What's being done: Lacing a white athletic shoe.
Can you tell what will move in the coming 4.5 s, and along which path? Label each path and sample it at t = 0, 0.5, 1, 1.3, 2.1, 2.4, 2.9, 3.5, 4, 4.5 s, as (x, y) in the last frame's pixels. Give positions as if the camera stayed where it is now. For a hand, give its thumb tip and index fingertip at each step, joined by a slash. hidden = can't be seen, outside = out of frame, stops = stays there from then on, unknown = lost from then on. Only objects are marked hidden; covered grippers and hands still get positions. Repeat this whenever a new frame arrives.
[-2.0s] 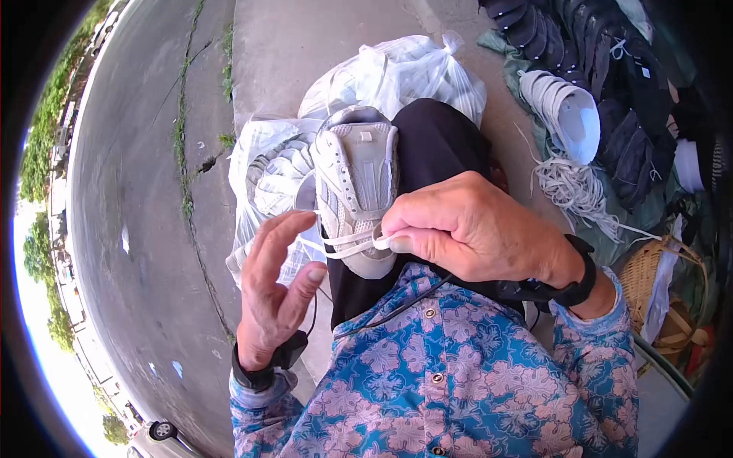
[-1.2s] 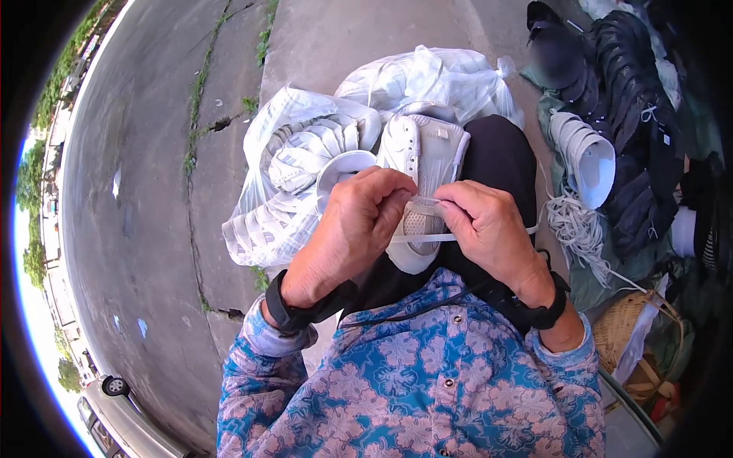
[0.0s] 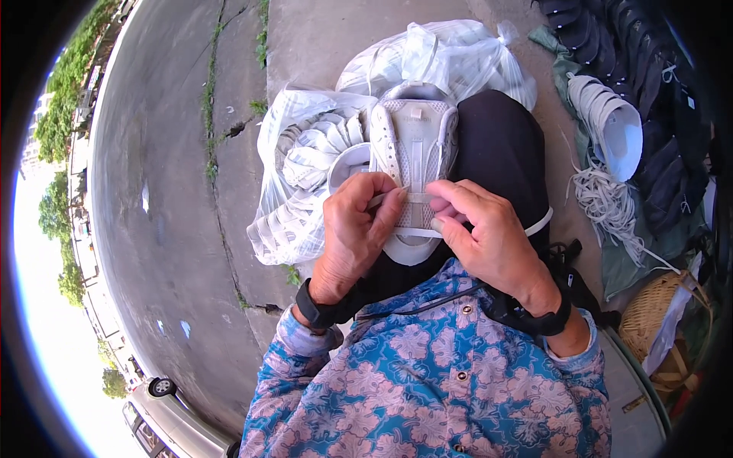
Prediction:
flat white shoelace: (417, 198) (414, 200) (421, 200) (419, 196) (422, 198) (429, 195) (430, 190) (415, 193) stops
left hand: (397, 193)/(390, 192) (400, 198)/(388, 197) (408, 202)/(404, 197) (409, 196)/(401, 195) (406, 185)/(397, 187) (417, 189)/(407, 188) (415, 202)/(415, 193) (403, 195)/(399, 187) (399, 193)/(396, 186) (392, 196)/(389, 185)
right hand: (439, 218)/(433, 193) (435, 212)/(428, 189) (431, 208)/(425, 187) (436, 206)/(427, 185) (444, 197)/(435, 179) (444, 191)/(434, 175) (453, 180)/(445, 162) (431, 185)/(435, 184) (438, 189)/(442, 188) (442, 187)/(442, 187)

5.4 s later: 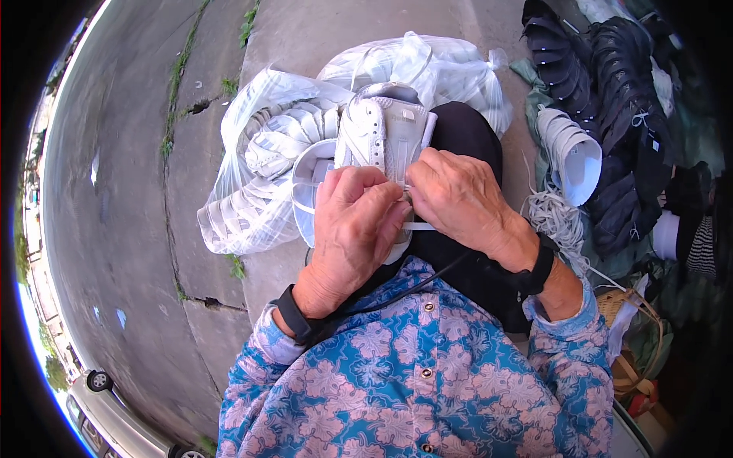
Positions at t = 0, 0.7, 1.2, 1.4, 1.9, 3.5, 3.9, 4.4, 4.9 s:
flat white shoelace: (408, 197) (406, 195) (403, 195) (396, 194) (390, 178) (393, 198) (391, 199) (409, 210) (405, 206)
left hand: (402, 212)/(397, 192) (237, 166)/(270, 161) (68, 284)/(69, 282) (67, 342)/(69, 339) (101, 252)/(118, 248) (394, 233)/(404, 251) (381, 224)/(393, 224) (400, 253)/(404, 248) (399, 232)/(396, 217)
right hand: (422, 188)/(427, 182) (562, 162)/(558, 145) (671, 233)/(672, 221) (673, 244)/(673, 233) (615, 195)/(612, 180) (407, 249)/(407, 243) (410, 240)/(408, 233) (438, 196)/(402, 199) (415, 227)/(396, 220)

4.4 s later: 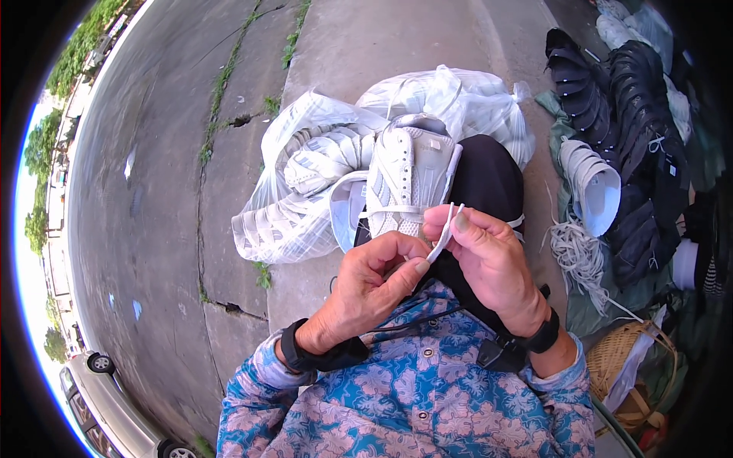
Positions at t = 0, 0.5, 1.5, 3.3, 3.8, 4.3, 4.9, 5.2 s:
white athletic shoe upper: (410, 189) (410, 189) (413, 181) (420, 188) (413, 189) (414, 170) (417, 137) (416, 132)
flat white shoelace: (433, 224) (429, 220) (417, 200) (508, 185) hidden hidden hidden hidden
left hand: (423, 263)/(426, 260) (422, 242)/(421, 229) (416, 194)/(413, 199) (475, 279)/(478, 264) (433, 217)/(437, 215) (442, 202)/(438, 212) (530, 190)/(530, 177) (578, 175)/(569, 195)
right hand: (458, 213)/(427, 215) (436, 239)/(421, 233) (417, 210)/(414, 205) unknown

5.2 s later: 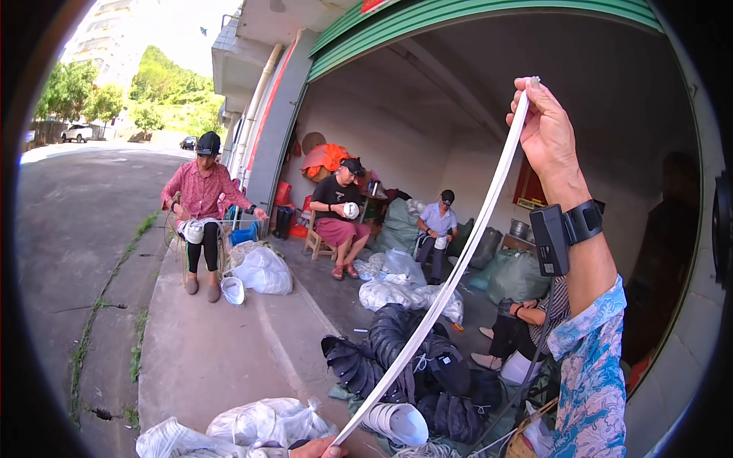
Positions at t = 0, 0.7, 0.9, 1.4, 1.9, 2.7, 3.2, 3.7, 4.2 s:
white athletic shoe upper: (269, 453) outside outside outside outside outside outside outside outside
flat white shoelace: (454, 275) outside outside outside outside outside outside outside outside
left hand: (335, 447)/(343, 452) (181, 444)/(200, 454) outside unknown
right hand: (532, 81)/(518, 81) (441, 314)/(438, 312) (359, 426)/(357, 426) outside outside outside outside outside outside

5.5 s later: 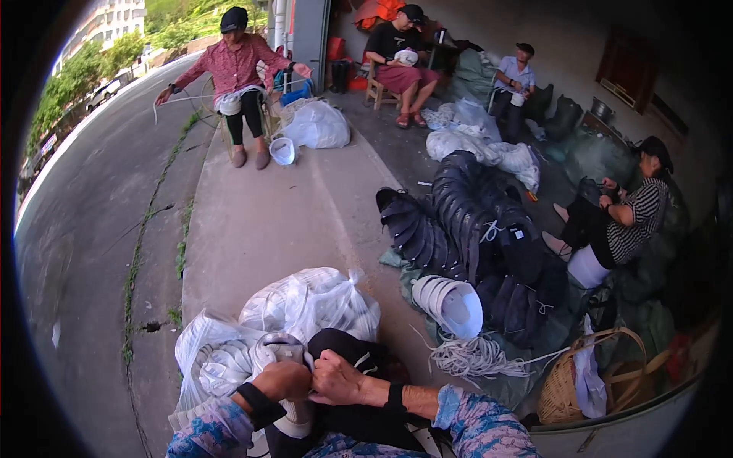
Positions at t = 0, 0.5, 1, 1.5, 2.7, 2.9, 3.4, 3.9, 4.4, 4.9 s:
flat white shoelace: (361, 360) (364, 363) (368, 362) (373, 359) (373, 361) (370, 365) (312, 384) (318, 391) (320, 379) (340, 374)
left hand: (302, 390)/(301, 387) (299, 387)/(292, 386) (307, 383)/(300, 383) (315, 380)/(312, 380) (305, 378)/(299, 377) (304, 372)/(300, 372) (308, 371)/(303, 370) (322, 406)/(322, 405) (318, 397)/(316, 401) (329, 406)/(318, 401)
right hand: (314, 396)/(321, 386) (308, 396)/(318, 385) (313, 394)/(323, 385) (324, 388)/(331, 382) (313, 388)/(323, 383) (308, 392)/(316, 387) (314, 376)/(322, 374) (345, 305)/(339, 317) (344, 307)/(338, 324) (411, 283)/(408, 297)

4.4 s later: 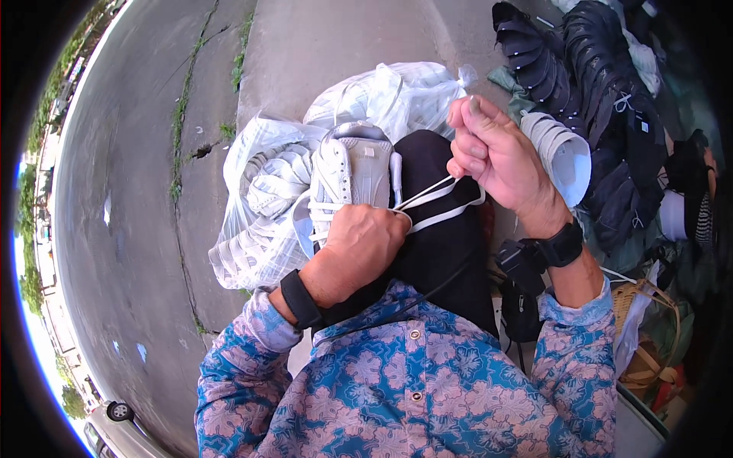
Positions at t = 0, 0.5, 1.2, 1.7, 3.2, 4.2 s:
white athletic shoe upper: (354, 204) (355, 206) (361, 206) (356, 208) (334, 217) (350, 207)
flat white shoelace: (407, 206) (436, 203) (457, 218) (404, 220) (319, 233) (392, 202)
left hand: (394, 231)/(390, 235) (407, 246)/(392, 236) (408, 235)/(399, 233) (406, 233)/(397, 231) (302, 255)/(308, 264) (352, 239)/(361, 213)
right hand: (470, 100)/(455, 124) (558, 102)/(548, 120) (633, 154)/(633, 158) (421, 224)/(430, 219) (352, 217)/(334, 212) (367, 242)/(366, 241)

